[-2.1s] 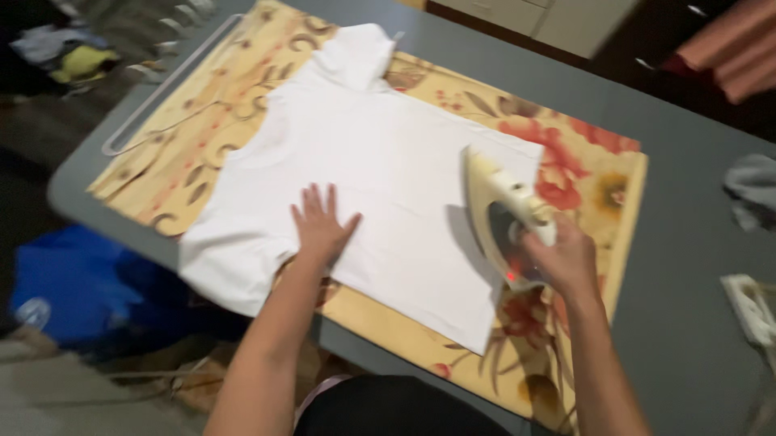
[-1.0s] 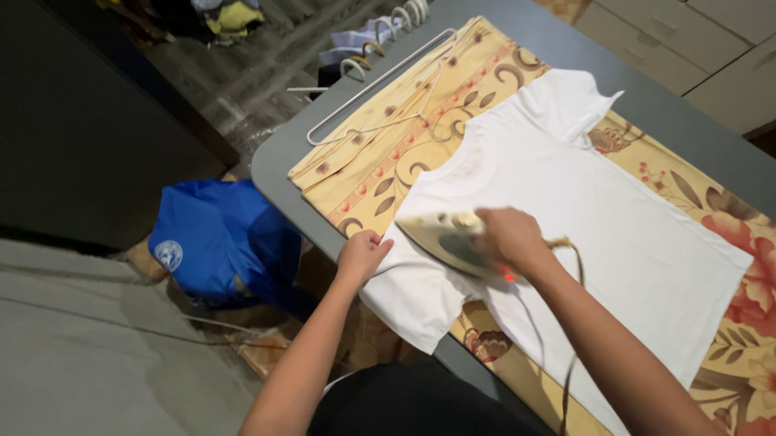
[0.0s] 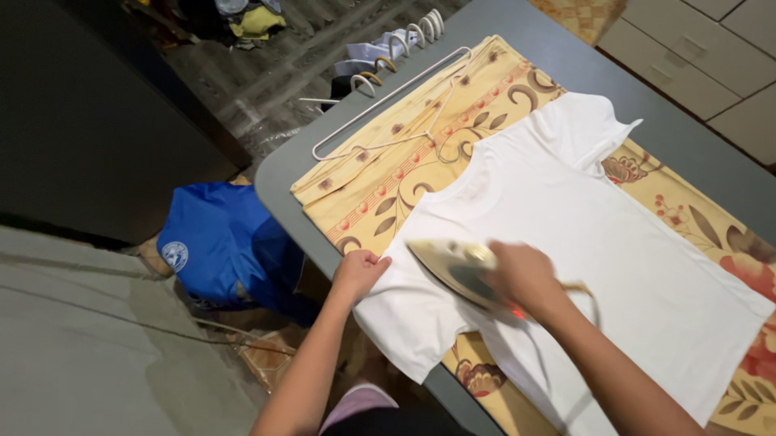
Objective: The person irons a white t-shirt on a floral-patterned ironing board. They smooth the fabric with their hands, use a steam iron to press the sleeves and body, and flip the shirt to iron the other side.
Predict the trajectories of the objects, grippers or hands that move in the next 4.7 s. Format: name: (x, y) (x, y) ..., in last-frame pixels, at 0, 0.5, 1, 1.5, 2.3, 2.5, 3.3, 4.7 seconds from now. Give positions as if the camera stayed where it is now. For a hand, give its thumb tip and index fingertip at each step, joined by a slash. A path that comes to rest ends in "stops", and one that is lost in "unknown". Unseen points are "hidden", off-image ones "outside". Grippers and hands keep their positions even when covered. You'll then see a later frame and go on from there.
cream steam iron: (466, 274) (451, 210) (456, 203) (508, 213) (519, 243) (546, 226) (522, 163) (543, 155)
left hand: (389, 262)/(377, 272) (401, 243)/(388, 253) (400, 238)/(387, 248) (430, 204)/(414, 215) (448, 189)/(431, 198) (452, 188)/(437, 192) (455, 187)/(441, 192) (497, 184)/(487, 143)
right hand: (488, 277)/(494, 264) (470, 209)/(478, 202) (476, 200)/(484, 196) (526, 207)/(537, 197) (536, 245)/(547, 239) (563, 224)/(575, 216) (539, 155)/(546, 152) (563, 144)/(573, 143)

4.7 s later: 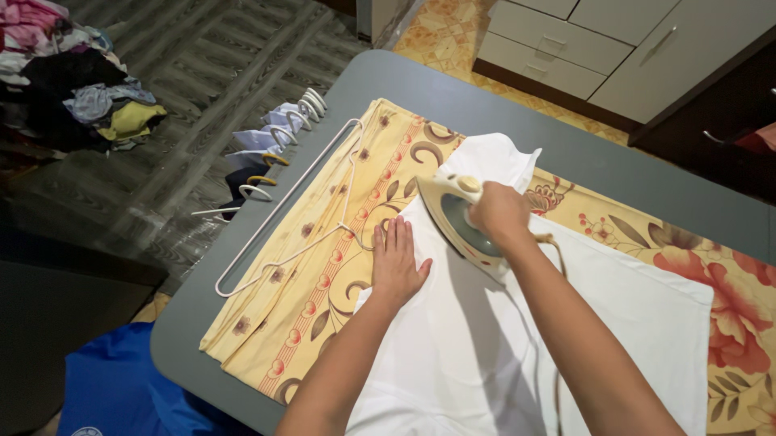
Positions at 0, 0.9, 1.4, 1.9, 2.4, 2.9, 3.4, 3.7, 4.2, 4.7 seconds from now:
cream steam iron: (463, 222) (470, 249) (515, 283) (543, 248) (581, 258) (613, 304) (601, 291) (627, 292) (654, 330) (592, 349)
white t-shirt: (503, 309) (503, 309) (503, 309) (503, 309) (503, 309) (503, 309) (503, 309) (503, 309) (503, 309) (509, 326)
left hand: (429, 261)/(405, 223) (422, 259)/(404, 223) (422, 261)/(405, 223) (467, 273)/(436, 234) (469, 270)/(445, 233) (466, 271)/(444, 234) (467, 271)/(445, 235) (467, 271)/(446, 236) (451, 284)/(428, 250) (400, 292)/(380, 284)
right hand: (478, 208)/(487, 201) (482, 241)/(494, 235) (536, 281)/(539, 262) (567, 247)/(567, 230) (605, 255)/(609, 227) (636, 300)/(646, 284) (621, 282)/(631, 270) (647, 280)/(660, 271) (677, 327)/(691, 314) (617, 352)/(616, 330)

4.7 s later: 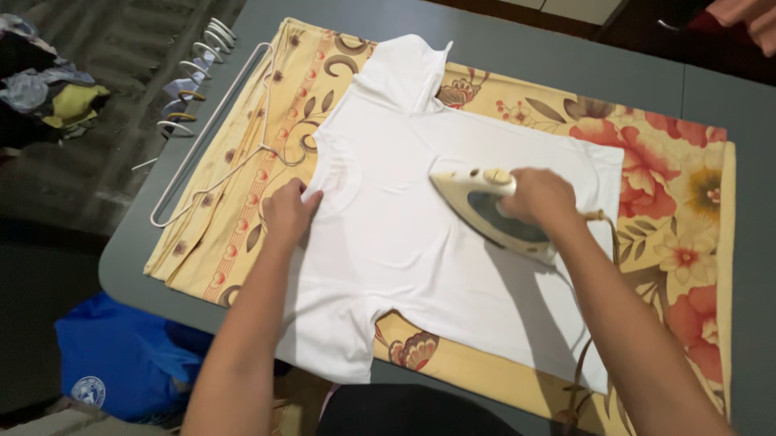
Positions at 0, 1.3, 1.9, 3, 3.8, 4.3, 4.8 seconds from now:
cream steam iron: (490, 210) (455, 322) (453, 344) (425, 340) (394, 304) (425, 215) (475, 245)
white t-shirt: (434, 216) (432, 228) (430, 233) (429, 232) (425, 228) (424, 227) (423, 221)
left hand: (320, 195)/(302, 192) (369, 324)/(374, 318) (359, 336)/(365, 333) (304, 234)/(301, 228) (322, 185)/(304, 160) (320, 179)/(310, 157) (320, 178)/(309, 155)
right hand: (507, 205)/(510, 189) (473, 318)/(478, 299) (471, 345)/(475, 326) (438, 345)/(453, 329) (401, 302)/(421, 299) (429, 200)/(454, 200) (481, 234)/(511, 236)

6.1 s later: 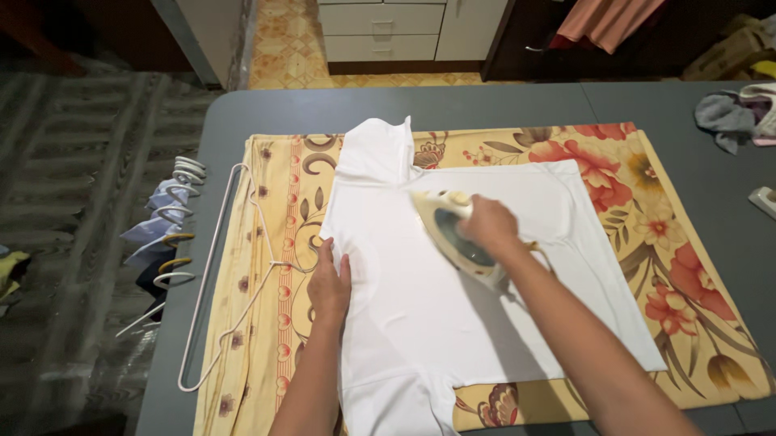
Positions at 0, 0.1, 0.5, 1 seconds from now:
cream steam iron: (458, 235) (465, 235) (498, 227) (537, 303)
right hand: (462, 224)/(471, 205) (473, 225)/(481, 206) (505, 215)/(516, 199) (550, 298)/(556, 278)

